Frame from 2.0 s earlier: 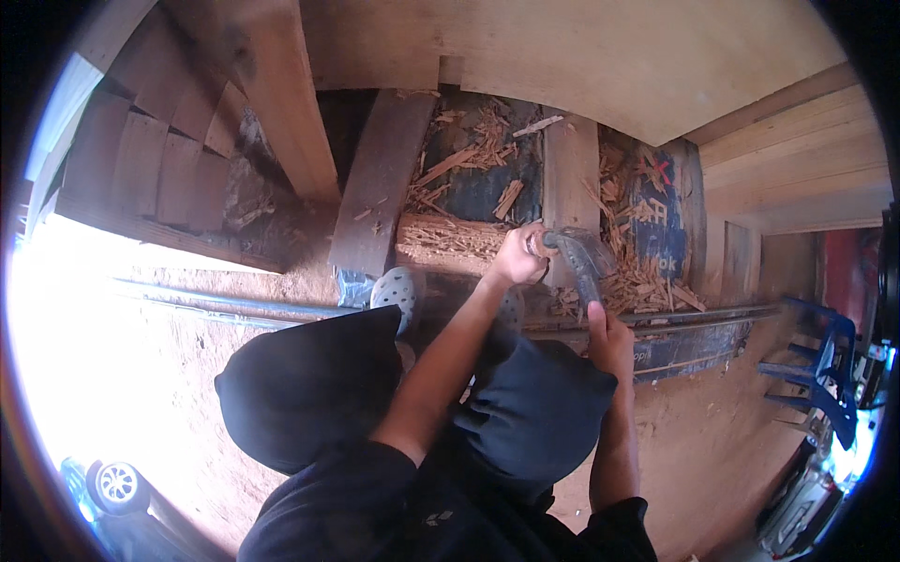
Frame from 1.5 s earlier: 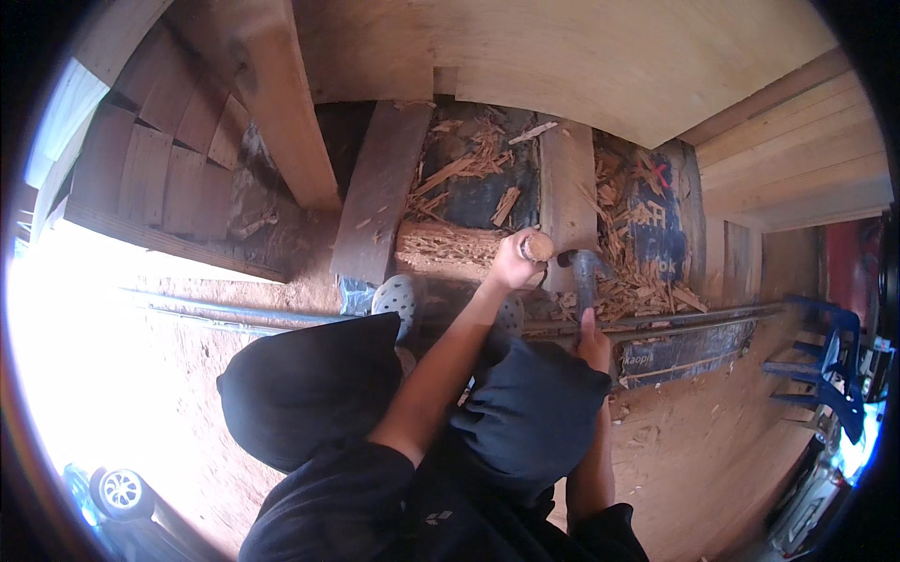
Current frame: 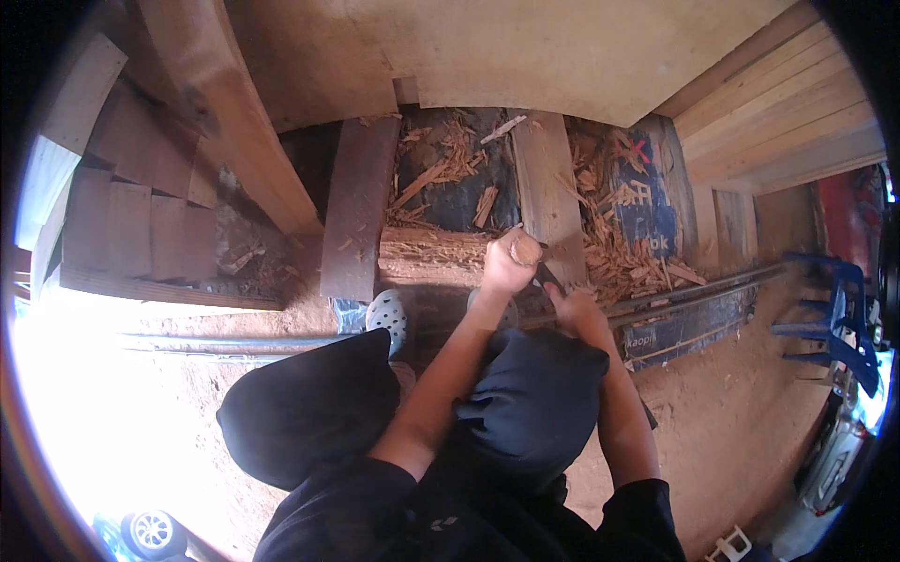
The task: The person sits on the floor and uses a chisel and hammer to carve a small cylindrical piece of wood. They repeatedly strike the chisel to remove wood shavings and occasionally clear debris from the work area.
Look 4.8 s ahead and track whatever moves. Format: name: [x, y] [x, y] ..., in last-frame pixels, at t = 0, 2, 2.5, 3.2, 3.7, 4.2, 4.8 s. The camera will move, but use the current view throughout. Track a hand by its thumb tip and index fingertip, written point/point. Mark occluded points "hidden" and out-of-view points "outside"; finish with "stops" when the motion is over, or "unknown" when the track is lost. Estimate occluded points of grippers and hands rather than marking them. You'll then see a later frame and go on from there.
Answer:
claw hammer with dark handle: [554, 288] [552, 278] [600, 251] [655, 243] [592, 234] [579, 240] [579, 270]
chisel with round wooden handle: [520, 251] [540, 260] [538, 247] [535, 252] [535, 251] [543, 255] [553, 260]
left hand: [534, 252]/[531, 249] [546, 252]/[548, 240] [537, 257]/[540, 241] [536, 259]/[535, 241] [538, 261]/[538, 242] [547, 268]/[545, 250] [554, 266]/[552, 247]
right hand: [549, 285]/[568, 307] [575, 293]/[560, 252] [619, 267]/[617, 233] [668, 290]/[674, 253] [608, 276]/[616, 239] [604, 270]/[606, 239] [599, 281]/[603, 250]

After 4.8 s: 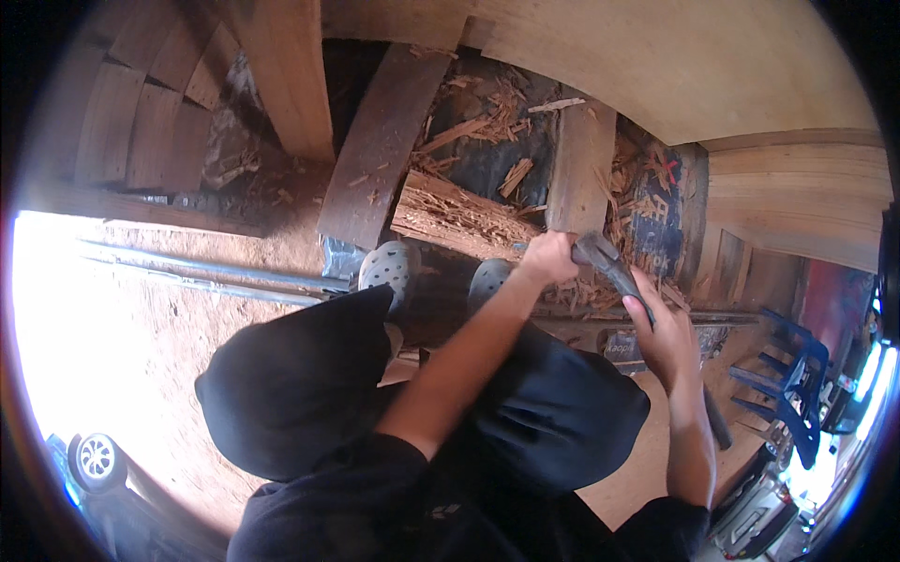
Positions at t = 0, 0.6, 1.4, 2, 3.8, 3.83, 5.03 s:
claw hammer with dark handle: [622, 281] [651, 293] [631, 288] [637, 301] [601, 359] [602, 358] [590, 342]
chisel with round wooden handle: [574, 253] [577, 246] [585, 250] [581, 251] [562, 247] [574, 258] [477, 181]
left hand: [575, 260]/[575, 239] [573, 253]/[570, 241] [572, 260]/[568, 245] [576, 257]/[569, 244] [575, 268]/[582, 248] [582, 273]/[590, 255] [513, 195]/[498, 181]
right hand: [641, 300]/[648, 269] [661, 334]/[676, 299] [635, 323]/[649, 302] [637, 337]/[651, 314] [593, 386]/[600, 374] [593, 385]/[599, 373] [581, 378]/[587, 365]

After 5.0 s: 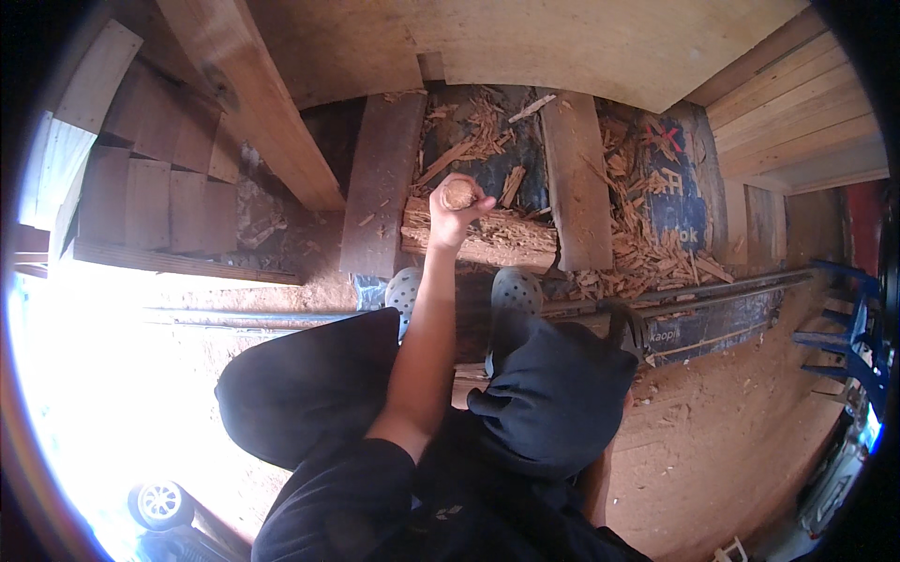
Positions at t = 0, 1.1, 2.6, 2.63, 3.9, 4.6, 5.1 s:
claw hammer with dark handle: [617, 332] [613, 336] [586, 269] [587, 268] [590, 228] [591, 225] [624, 224]
chisel with round wooden handle: [457, 197] [503, 212] [539, 226] [539, 225] [538, 207] stops
left hand: [494, 201]/[477, 192] [536, 225]/[523, 210] [556, 231]/[548, 218] [557, 231]/[548, 217] [557, 211]/[543, 200] [551, 214]/[541, 198] [549, 211]/[537, 197]
right hand: [612, 371]/[620, 356] [610, 374]/[615, 361] [578, 295]/[593, 298] [577, 294]/[593, 298] [589, 261]/[611, 266] [583, 261]/[598, 265] [592, 263]/[601, 260]

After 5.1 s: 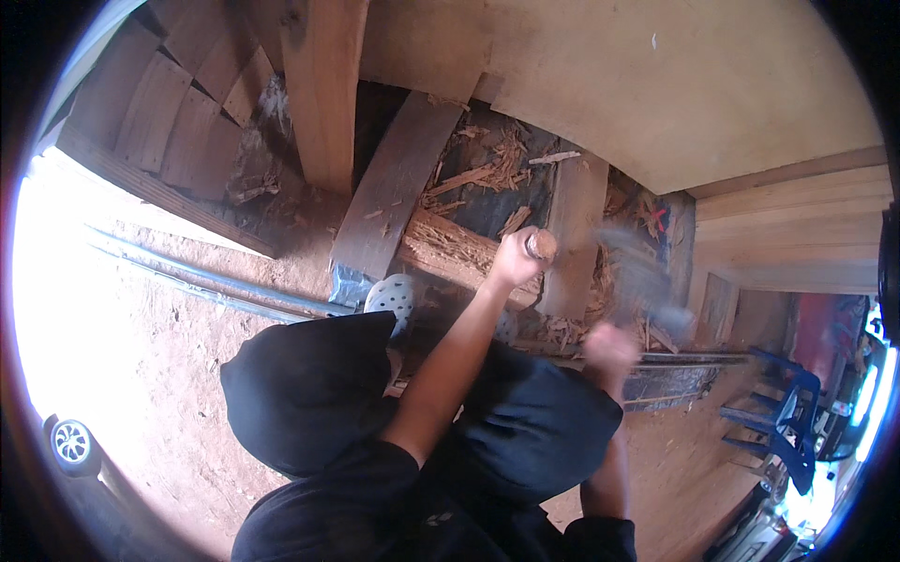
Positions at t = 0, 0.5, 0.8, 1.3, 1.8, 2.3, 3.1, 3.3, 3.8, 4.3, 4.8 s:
claw hammer with dark handle: [633, 292] [777, 425] [594, 278] [648, 299] [786, 421] [668, 299] [572, 307] [550, 312] [550, 301] [550, 296] [548, 286]
chisel with round wooden handle: [537, 247] [535, 245] [533, 243] [534, 244] [533, 242] [529, 237] [528, 237] [529, 235] [521, 261] [520, 257] [519, 233]
left hand: [551, 258]/[543, 242] [551, 256]/[542, 242] [550, 254]/[544, 238] [547, 256]/[539, 241] [545, 255]/[537, 240] [539, 258]/[540, 236] [550, 255]/[537, 230] [557, 246]/[536, 230] [546, 260]/[530, 254] [544, 259]/[533, 254] [541, 242]/[532, 236]
right hand: [602, 318]/[602, 315] [774, 471]/[752, 403] [589, 311]/[591, 316] [619, 306]/[606, 312] [785, 458]/[754, 402] [654, 354]/[639, 356] [571, 331]/[565, 347] [551, 331]/[551, 349] [548, 308]/[561, 320] [547, 297]/[563, 310] [547, 291]/[564, 309]

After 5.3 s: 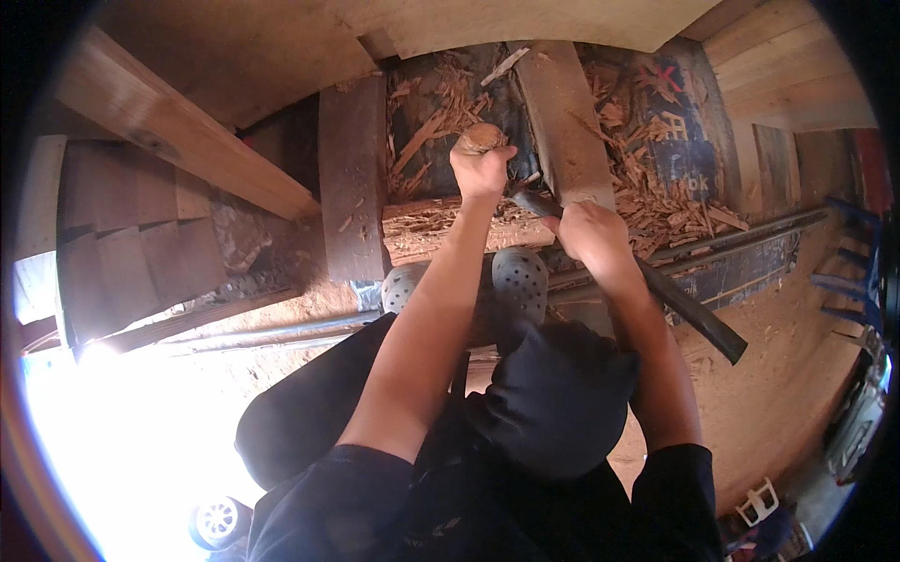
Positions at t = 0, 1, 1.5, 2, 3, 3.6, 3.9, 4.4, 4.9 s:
claw hammer with dark handle: [548, 211] [551, 205] [568, 240] [633, 219] [564, 211] [739, 230] [559, 204] [585, 250] [576, 252]
chisel with round wooden handle: [481, 143] [471, 177] [495, 178] [506, 175] stops
left hand: [511, 149]/[500, 144] [508, 176]/[494, 177] [522, 176]/[508, 169] [525, 181]/[514, 166] [522, 178]/[515, 164] [521, 181]/[514, 169] [525, 177]/[518, 162] [524, 186]/[511, 170] [525, 186]/[510, 167]
right hand: [543, 218]/[577, 228] [543, 222]/[560, 221] [566, 260]/[582, 259] [605, 255]/[606, 247] [557, 245]/[577, 240] [746, 286]/[675, 277] [566, 238]/[578, 236] [589, 303]/[594, 303] [590, 312]/[595, 314]

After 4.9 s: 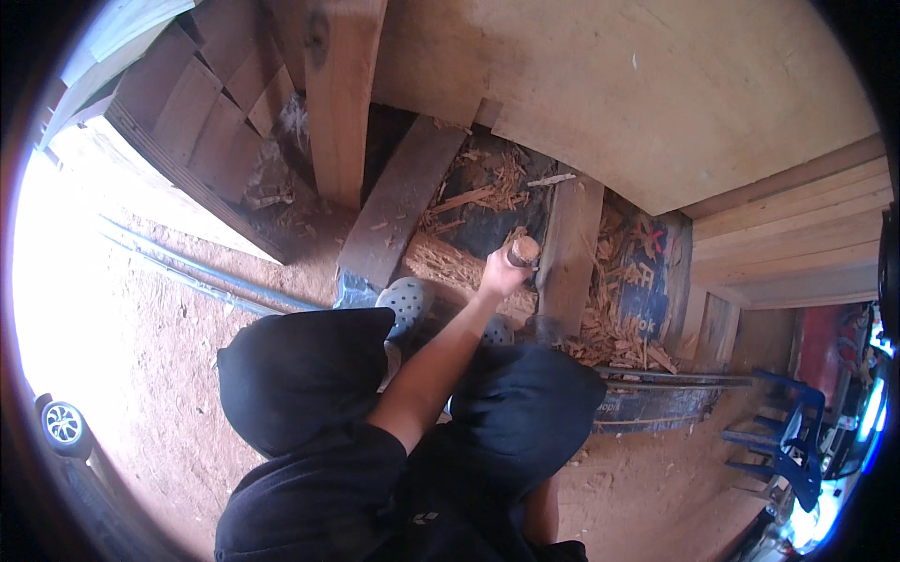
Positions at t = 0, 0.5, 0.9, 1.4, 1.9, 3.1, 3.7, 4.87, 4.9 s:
claw hammer with dark handle: [546, 334] [535, 327] [536, 323] [537, 315] [536, 320] stops
chisel with round wooden handle: [519, 254] [520, 253] [520, 255] [519, 255] [521, 268] [561, 275] [510, 270] [865, 382] [865, 382]
left hand: [530, 269]/[524, 251] [531, 269]/[525, 250] [529, 262]/[526, 248] [530, 269]/[526, 252] [549, 231]/[539, 243] [574, 269]/[563, 268] [531, 230]/[519, 245] unknown
right hand: [544, 383]/[540, 391] [539, 394]/[535, 402] [539, 383]/[537, 394] [541, 369]/[539, 382] [535, 352]/[535, 367] [535, 339]/[534, 364] [535, 335]/[537, 356] [539, 333]/[544, 351] [539, 333]/[544, 351]

